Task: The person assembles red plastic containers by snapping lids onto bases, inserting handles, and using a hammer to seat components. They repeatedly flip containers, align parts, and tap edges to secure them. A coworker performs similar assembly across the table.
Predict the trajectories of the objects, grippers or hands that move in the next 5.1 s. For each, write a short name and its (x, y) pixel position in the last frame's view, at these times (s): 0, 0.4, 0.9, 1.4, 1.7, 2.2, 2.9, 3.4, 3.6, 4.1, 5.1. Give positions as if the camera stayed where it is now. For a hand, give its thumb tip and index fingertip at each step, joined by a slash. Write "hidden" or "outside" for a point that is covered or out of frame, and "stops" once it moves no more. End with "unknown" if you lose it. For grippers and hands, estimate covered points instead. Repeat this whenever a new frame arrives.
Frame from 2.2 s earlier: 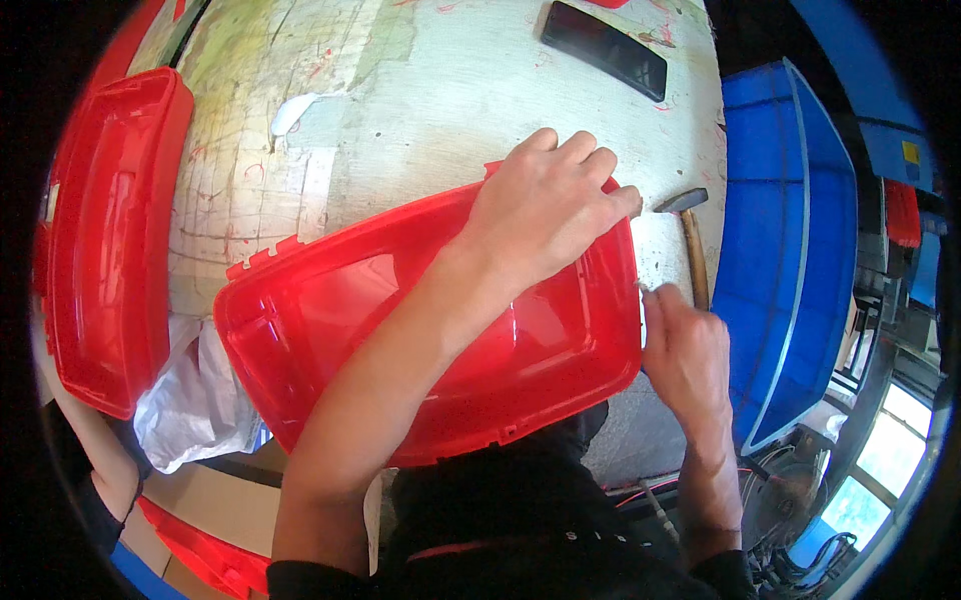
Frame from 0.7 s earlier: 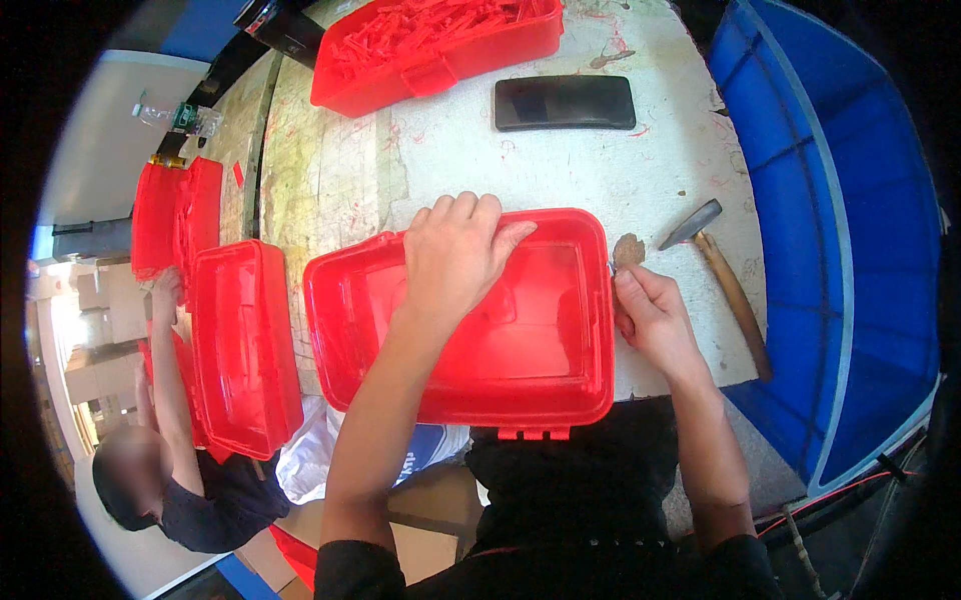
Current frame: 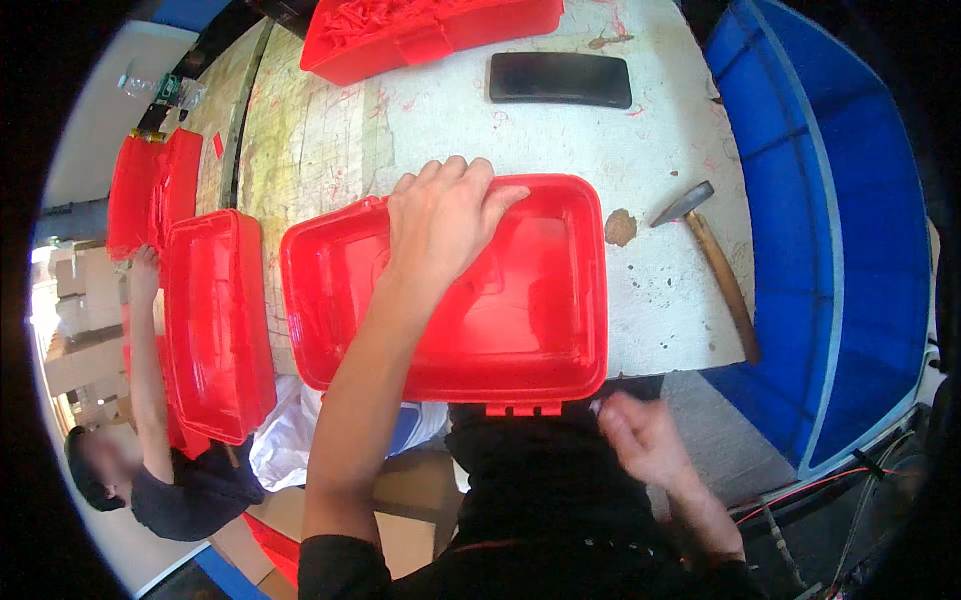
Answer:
red plastic toolbox lid: (447, 292) (476, 293) (492, 280) (486, 271) (486, 270) (447, 250) (465, 175) (483, 257) (483, 257) (475, 262) (463, 306)
yellow-handled trimming knife: (598, 406) (643, 233) (655, 297) (662, 330) (638, 310) (645, 307) (654, 303) stops
left hand: (516, 192)/(474, 190) (529, 187)/(492, 184) (538, 186)/(509, 174) (535, 184)/(505, 173) (533, 182)/(499, 174) (377, 202)/(396, 160) (592, 341)/(597, 293) (326, 428)/(325, 429) (348, 390)/(335, 381) (295, 438)/(292, 438) (403, 291)/(406, 252)
right hand: (601, 412)/(606, 423) (634, 243)/(647, 260) (650, 309)/(661, 327) (645, 350)/(656, 356) (612, 333)/(618, 311) (693, 288)/(701, 254) (702, 204)/(691, 187) (694, 255)/(684, 233) (667, 336)/(657, 309) (558, 416)/(541, 406) (587, 327)/(569, 310)

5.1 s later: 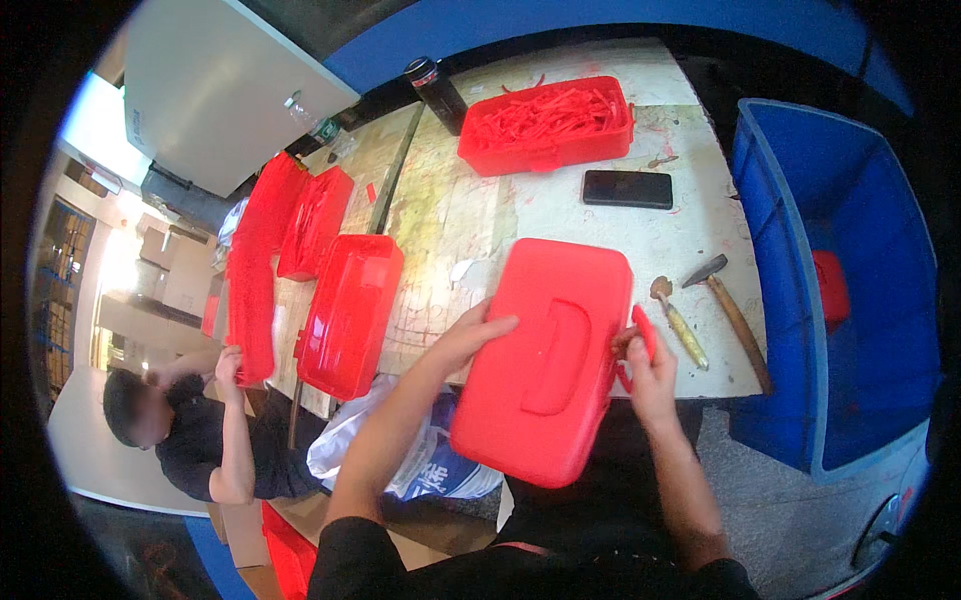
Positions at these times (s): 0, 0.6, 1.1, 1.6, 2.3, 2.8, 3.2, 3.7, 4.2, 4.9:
red plastic toolbox lid: (544, 360) (580, 388) (583, 445) (540, 404) (551, 388) (548, 438) (534, 456) (533, 408) (550, 427) (511, 415)
yellow-handled trimming knife: (683, 330) (683, 330) (683, 330) (683, 330) (683, 330) (683, 330) (683, 330) (683, 330) (675, 312) (582, 421)
red plastic carry handle: (640, 339) (690, 426) (714, 290) (614, 417) (619, 427) (602, 455) (595, 468) (594, 457) (547, 431) (548, 425)
left hand: (509, 316)/(513, 298) (519, 437)/(516, 425) (590, 469)/(588, 449) (467, 393)/(500, 374) (498, 460)/(530, 421) (581, 367)/(596, 372) (541, 391)/(552, 401) (512, 459)/(497, 409) (469, 413)/(489, 383) (491, 438)/(495, 395)
right hand: (631, 342)/(620, 335) (684, 430)/(682, 415) (709, 314)/(705, 300) (630, 391)/(612, 393) (619, 445)/(615, 449) (591, 468)/(589, 470) (579, 477)/(590, 484) (583, 470)/(603, 457) (677, 324)/(687, 308) (583, 424)/(594, 431)

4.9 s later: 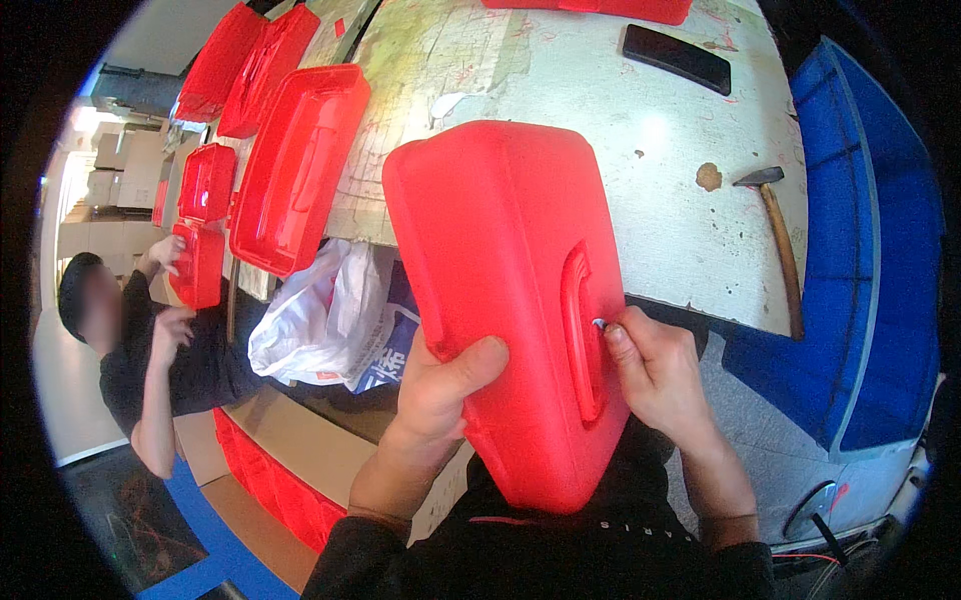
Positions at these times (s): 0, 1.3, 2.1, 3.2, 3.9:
red plastic toolbox lid: (514, 307) (203, 140) (284, 172) stops
red plastic toolbox lid: hidden hidden (818, 233) (556, 204) (559, 214)
yellow-handled trimming knife: (604, 324) (713, 267) stops
left hand: (493, 350)/(495, 275) (239, 227)/(229, 175) (335, 190)/(339, 170) (481, 170)/(486, 135) (495, 187)/(494, 170)
right hand: (610, 331)/(619, 342) (701, 265)/(711, 227) (790, 259)/(798, 219) (675, 219)/(665, 197) outside

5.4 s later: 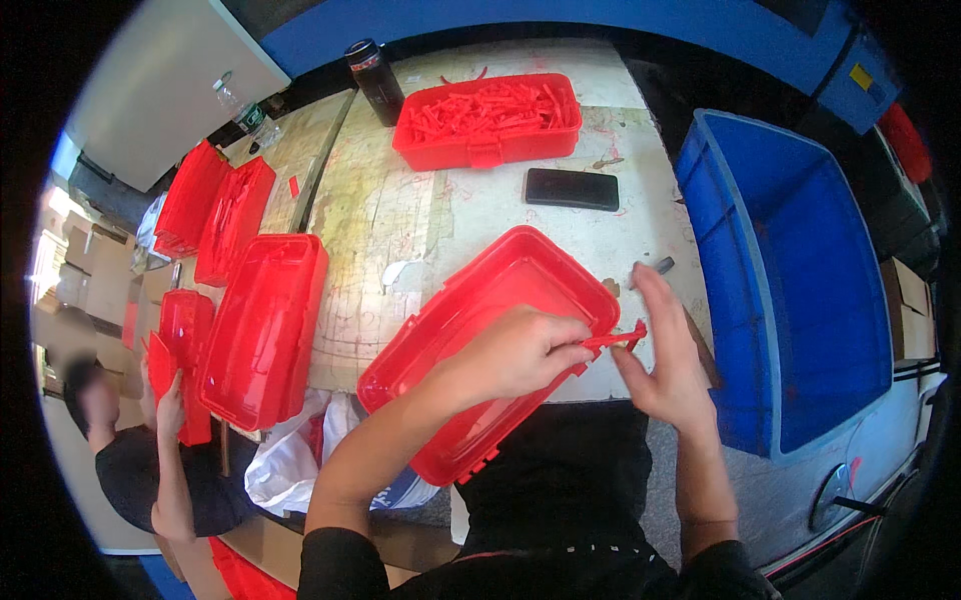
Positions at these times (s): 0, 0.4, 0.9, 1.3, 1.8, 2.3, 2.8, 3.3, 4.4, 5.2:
red plastic toolbox lid: (488, 348) (504, 364) (531, 407) (513, 380) (515, 387) (517, 391) (520, 384) (531, 385) (539, 387) (539, 385)
small red plastic strip: (613, 339) (620, 308) (549, 306) (586, 310) (553, 310) (525, 294) (524, 288) (525, 290) hidden hidden
left hand: (586, 357)/(582, 349) (536, 262)/(537, 245) (513, 316)/(517, 296) (569, 324)/(574, 290) (519, 303)/(517, 294) (516, 302)/(498, 292) (514, 297)/(502, 283) (512, 295)/(502, 285) (512, 281)/(505, 276) (517, 281)/(512, 274)
right hand: (621, 342)/(618, 296) (632, 316)/(625, 318) (556, 311)/(568, 311) (599, 285)/(593, 297) (563, 324)/(577, 317) (537, 297)/(557, 297) (532, 292)/(549, 295) (535, 292)/(552, 300) (545, 290)/(551, 293) (537, 281)/(551, 291)

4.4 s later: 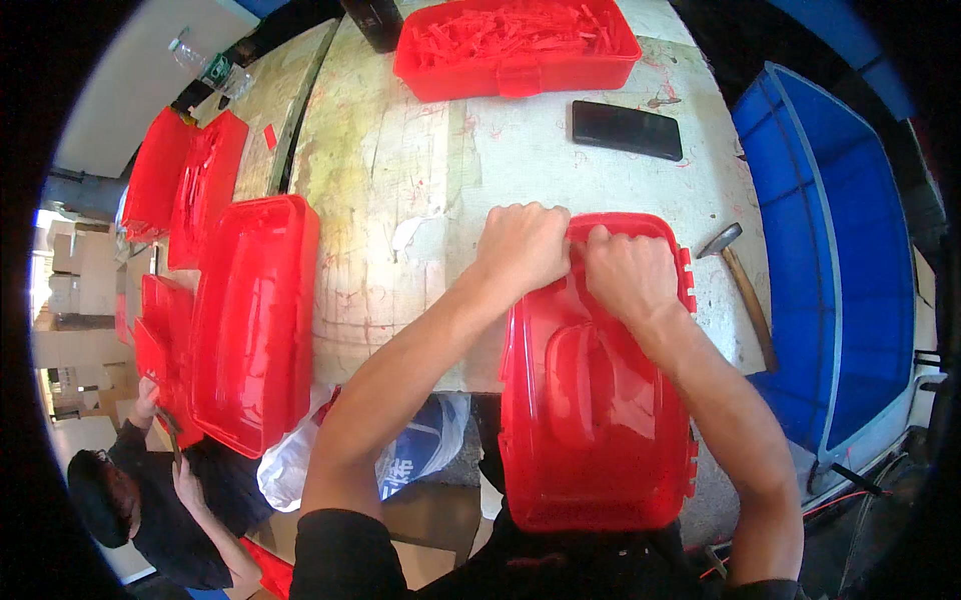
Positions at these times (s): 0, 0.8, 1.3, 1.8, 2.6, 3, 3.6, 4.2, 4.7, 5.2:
red plastic toolbox lid: (598, 375) (597, 372) (596, 369) (597, 370) (577, 333) (531, 299) (558, 277) (544, 272) (514, 374) (528, 386)
small red plastic strip: hidden hidden hidden hidden (537, 49) (670, 60) (692, 329) (702, 253) (602, 262) (552, 253)
left hand: (561, 242)/(551, 234) (566, 241)/(558, 232) (565, 237)/(553, 230) (561, 238)/(556, 229) (565, 224)/(557, 198) (413, 267)/(404, 264) (663, 377)/(660, 362) (637, 191)/(645, 171) (467, 244)/(464, 240) (530, 267)/(524, 242)
right hand: (600, 253)/(606, 257) (591, 242)/(605, 254) (599, 245)/(601, 248) (602, 246)/(607, 247) (549, 52)/(541, 51) (685, 23)/(668, 17) (702, 318)/(690, 280) (716, 266)/(711, 259) (617, 280)/(630, 277) (583, 266)/(588, 265)

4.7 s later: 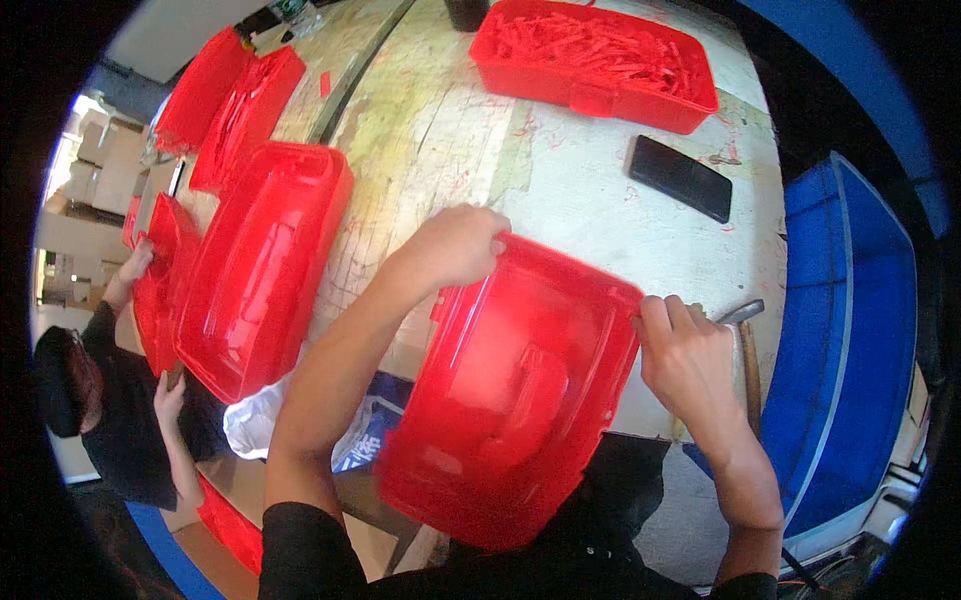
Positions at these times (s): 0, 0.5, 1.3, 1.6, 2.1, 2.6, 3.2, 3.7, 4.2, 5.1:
red plastic toolbox lid: (510, 390) (521, 405) (538, 398) (542, 397) (547, 402) (558, 395) (561, 385) (560, 383) (554, 381) (517, 363)
yellow-handled trimming knife: (677, 426) (677, 426) (677, 426) (677, 426) (677, 426) (677, 426) (677, 426) (677, 426) (675, 376) (662, 279)
small red plastic strip: (628, 304) (581, 281) (574, 271) (573, 264) hidden hidden hidden hidden hidden hidden
left hand: (497, 247)/(495, 243) (554, 288)/(555, 262) (553, 276)/(541, 261) (556, 276)/(540, 257) (544, 271)/(538, 255) (550, 258)/(542, 247) (561, 253)/(553, 239) (560, 251)/(555, 238) (562, 245)/(554, 234) (450, 397)/(430, 347)
right hand: (636, 326)/(650, 327) (607, 303)/(612, 303) (599, 289)/(601, 290) (602, 282)/(604, 281) (598, 283)/(605, 284) (593, 259)/(603, 263) (594, 255)/(598, 265) (591, 256)/(596, 255) (601, 258)/(609, 257) (674, 315)/(679, 298)

